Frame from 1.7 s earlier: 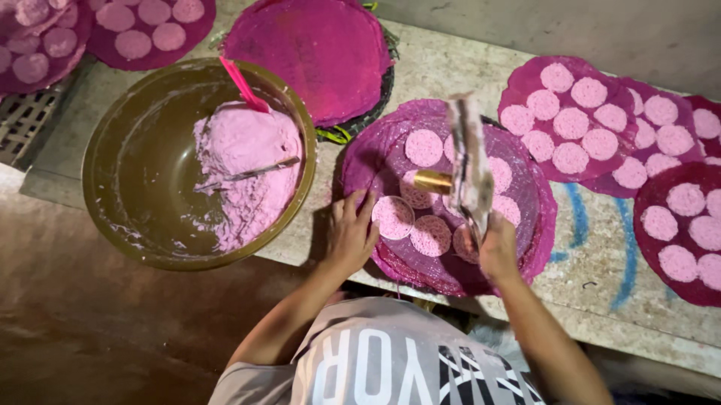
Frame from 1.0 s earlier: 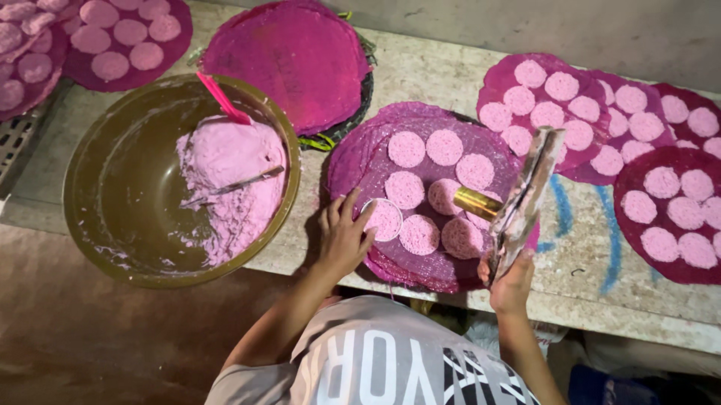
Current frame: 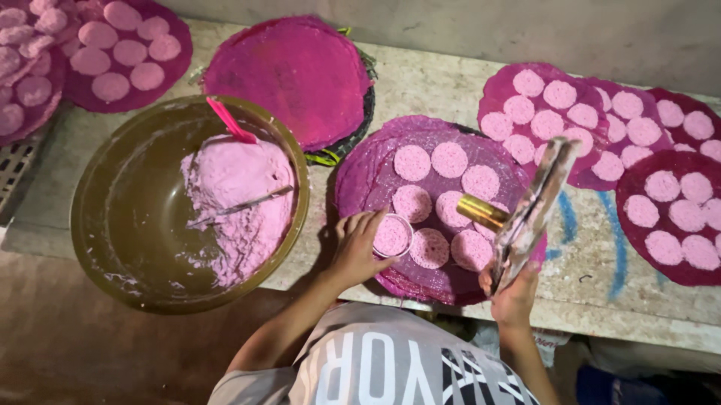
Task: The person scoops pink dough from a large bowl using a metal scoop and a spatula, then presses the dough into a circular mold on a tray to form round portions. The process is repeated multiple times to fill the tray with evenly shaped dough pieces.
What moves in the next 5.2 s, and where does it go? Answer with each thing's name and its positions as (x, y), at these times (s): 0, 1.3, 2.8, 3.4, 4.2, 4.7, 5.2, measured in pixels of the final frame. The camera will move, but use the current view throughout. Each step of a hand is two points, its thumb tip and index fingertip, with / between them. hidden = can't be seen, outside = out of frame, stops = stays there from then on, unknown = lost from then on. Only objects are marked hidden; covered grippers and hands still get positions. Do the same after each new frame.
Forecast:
metal dough press with brass nozzle: (527, 216) (306, 107) (306, 107) (306, 107) (306, 107) (295, 109) (407, 66)
white ring mold: (391, 235) hidden (322, 242) (322, 242) (322, 242) (327, 247) (392, 233)
purple mesh mat with pink dough rounds: (442, 208) (448, 201) (584, 208) (625, 228) (602, 218) stops
left hand: (397, 259)/(381, 204) (367, 219)/(369, 196) (528, 156)/(526, 156) (566, 170)/(560, 152) (330, 278)/(324, 262) (309, 275)/(313, 269) (368, 256)/(373, 248)
right hand: (539, 264)/(495, 259) (531, 184)/(535, 181) (704, 193)/(707, 194) (720, 252)/outside (445, 242)/(445, 225) (299, 141)/(305, 111) (415, 135)/(419, 126)

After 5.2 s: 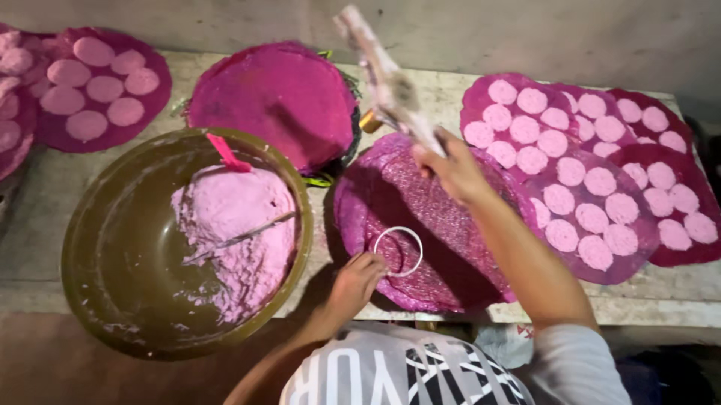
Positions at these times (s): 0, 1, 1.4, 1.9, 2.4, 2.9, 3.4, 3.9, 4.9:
metal dough press with brass nozzle: (392, 90) (449, 331) (395, 335) (163, 296) (94, 293) (104, 291) (108, 288) (113, 266) (61, 236)
white ring mold: (398, 251) (401, 217) stops
long wooden-handled spatula: (248, 234) (248, 234) (248, 234) (248, 234) (180, 256) (167, 212) (221, 251) (168, 262) (126, 265)
left hand: (380, 276)/(384, 267) (429, 269)/(414, 236) (378, 273)/(374, 249) (137, 339)/(148, 318) (76, 308)/(66, 297) (79, 302)/(64, 291) (82, 298)/(68, 288) (80, 280)/(39, 266) (45, 258)/(36, 256)
right hand: (413, 152)/(414, 143) (532, 344)/(511, 302) (484, 345)/(474, 334) (186, 207)/(149, 189) (222, 239)/(208, 232) (198, 207)/(202, 204) (255, 251)/(240, 242) (209, 240)/(205, 235) (203, 273)/(162, 251)

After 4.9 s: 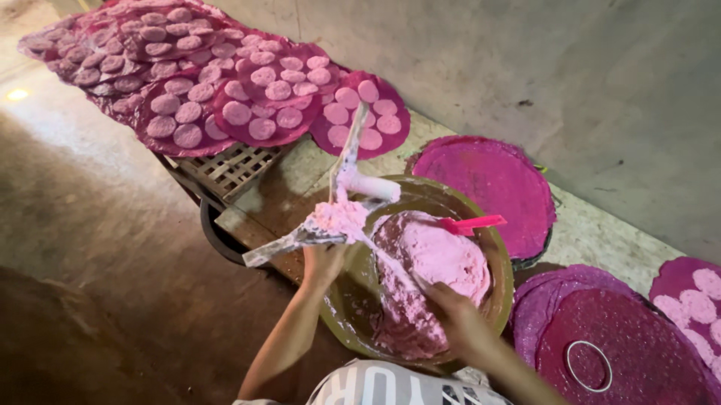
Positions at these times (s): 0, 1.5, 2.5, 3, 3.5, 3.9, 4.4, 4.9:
metal dough press with brass nozzle: (338, 209) (372, 253) (374, 261) (375, 260) (375, 259) (364, 251) (327, 226) (344, 219)
long wooden-handled spatula: (389, 261) (441, 276) (443, 290) (449, 285) (443, 285) (425, 263) (400, 250) (395, 252)
left hand: (355, 227)/(352, 222) (377, 264)/(379, 241) (381, 275)/(385, 238) (389, 267)/(393, 258) (378, 259)/(390, 234) (369, 265)/(370, 220) (346, 229)/(348, 235) (358, 237)/(342, 204)
right hand: (437, 302)/(418, 267) (451, 294)/(427, 268) (435, 294)/(421, 270) (437, 283)/(425, 264) (430, 291)/(420, 267) (507, 291)/(474, 265) (475, 289)/(450, 258) (421, 290)/(409, 276)

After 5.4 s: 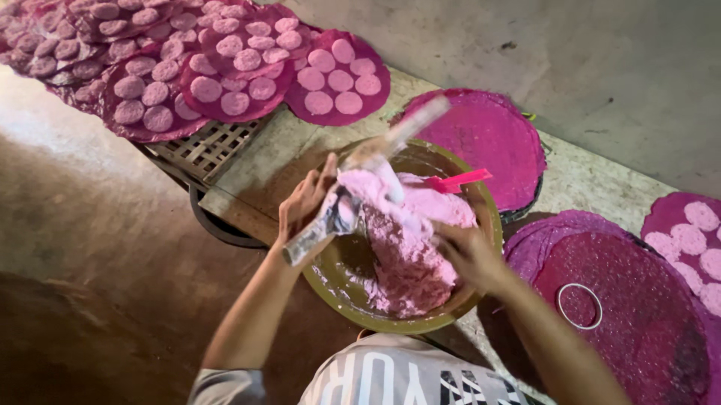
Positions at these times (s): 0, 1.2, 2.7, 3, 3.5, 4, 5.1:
metal dough press with brass nozzle: (351, 194) (622, 404) (708, 343) (674, 314) (643, 308) (640, 293) (675, 297)
long wooden-handled spatula: (406, 219) (449, 264) stops
left hand: (339, 196)/(329, 156) outside/(607, 383) (636, 270)/(660, 251) (597, 247)/(607, 236) (561, 238)/(574, 241) (563, 217)/(580, 225) (598, 270)/(596, 253)
right hand: (430, 246)/(417, 225) outside outside/(694, 400) outside/(688, 349) (699, 327)/(681, 375) (684, 321)/(656, 329) outside/(674, 327)

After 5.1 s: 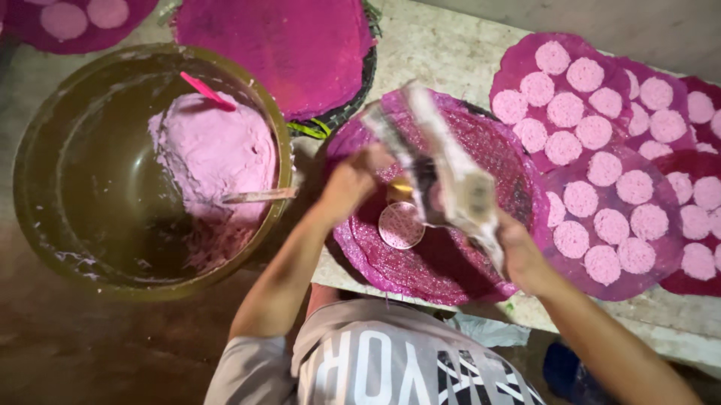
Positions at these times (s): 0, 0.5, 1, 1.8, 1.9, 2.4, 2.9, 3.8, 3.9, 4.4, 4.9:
metal dough press with brass nozzle: (451, 186) (564, 203) (509, 186) (405, 169) (414, 169) (405, 156) (410, 151) (527, 172) (555, 189) (584, 249) outside
white ring mold: (402, 225) (414, 211) (406, 180) (395, 182) (395, 182) (395, 182) (395, 182) (405, 183) (403, 184) (416, 139) (416, 139)
left hand: (381, 173)/(387, 150) (406, 245)/(409, 170) (416, 178)/(404, 125) (322, 105)/(340, 125) (338, 109)/(351, 126) (331, 89)/(342, 109) (339, 88)/(350, 107) (424, 206)/(398, 153) (420, 205)/(399, 155) (495, 250)/(514, 174) (406, 398)/(431, 372)
right hand: (508, 229)/(460, 213) (600, 277)/(541, 220) (557, 242)/(495, 227) (439, 174)/(451, 211) (447, 173)/(460, 206) (436, 166)/(442, 186) (446, 160)/(458, 189) (551, 240)/(502, 216) (568, 262)/(518, 233) (567, 312)/(540, 297) outside

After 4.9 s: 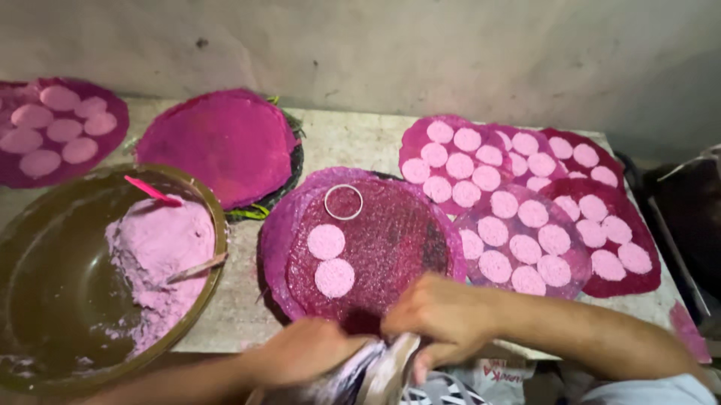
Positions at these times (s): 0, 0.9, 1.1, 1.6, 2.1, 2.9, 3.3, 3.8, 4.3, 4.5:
metal dough press with brass nozzle: (374, 373) (16, 324) outside outside outside outside outside outside outside outside
long wooden-handled spatula: (196, 269) (196, 269) (169, 278) (159, 283) (149, 312) (188, 289) (161, 323) (125, 268) (105, 263) (52, 257)
left hand: (345, 387)/(365, 360) (11, 371)/(35, 346) outside outside outside outside outside (8, 315)/outside outside/(3, 292) outside
right hand: (420, 392)/(416, 339) (56, 263)/(14, 235) (153, 286)/(144, 263) (147, 286)/(134, 276) (149, 314)/(139, 305) (165, 307)/(177, 299) (160, 324)/(164, 322) (98, 272)/(113, 267) (106, 288)/(80, 272) (90, 296)/(67, 284)

